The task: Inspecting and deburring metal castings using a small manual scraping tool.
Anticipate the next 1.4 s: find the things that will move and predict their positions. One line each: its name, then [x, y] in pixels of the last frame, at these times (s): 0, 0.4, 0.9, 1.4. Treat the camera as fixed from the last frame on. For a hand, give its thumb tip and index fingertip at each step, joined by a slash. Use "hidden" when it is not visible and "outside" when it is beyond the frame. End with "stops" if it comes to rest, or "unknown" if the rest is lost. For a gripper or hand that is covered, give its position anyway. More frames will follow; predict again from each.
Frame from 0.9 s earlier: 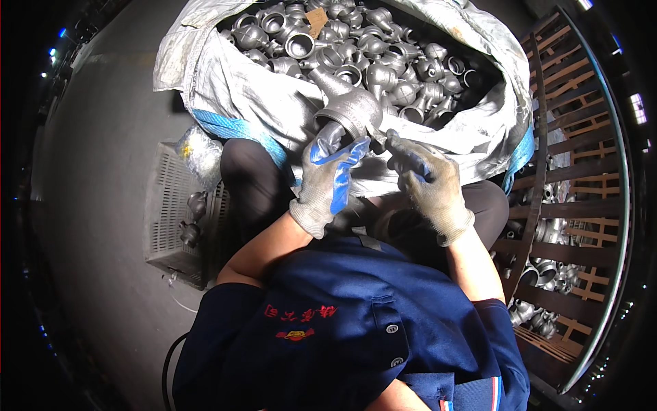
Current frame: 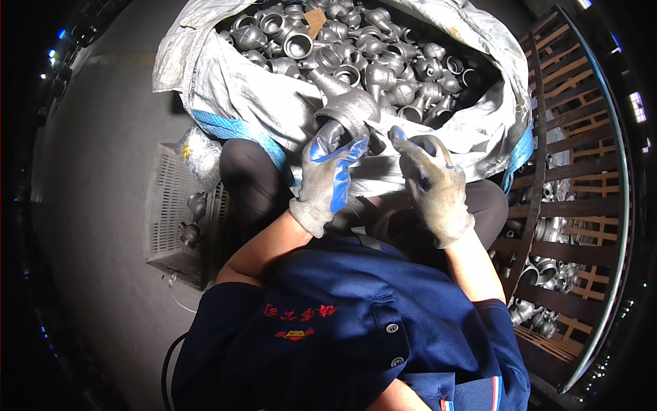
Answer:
silver metal valve casting: [348, 110] [351, 112] [376, 129] [394, 148]
flat metal scraping tool: [382, 130] [417, 122] [456, 113] [435, 114]
left hand: [365, 142]/[363, 121] [357, 138]/[356, 119] [367, 152]/[368, 122] [376, 157]/[379, 138]
right hand: [409, 173]/[397, 140] [412, 170]/[410, 139] [441, 133]/[435, 118] [431, 122]/[420, 106]

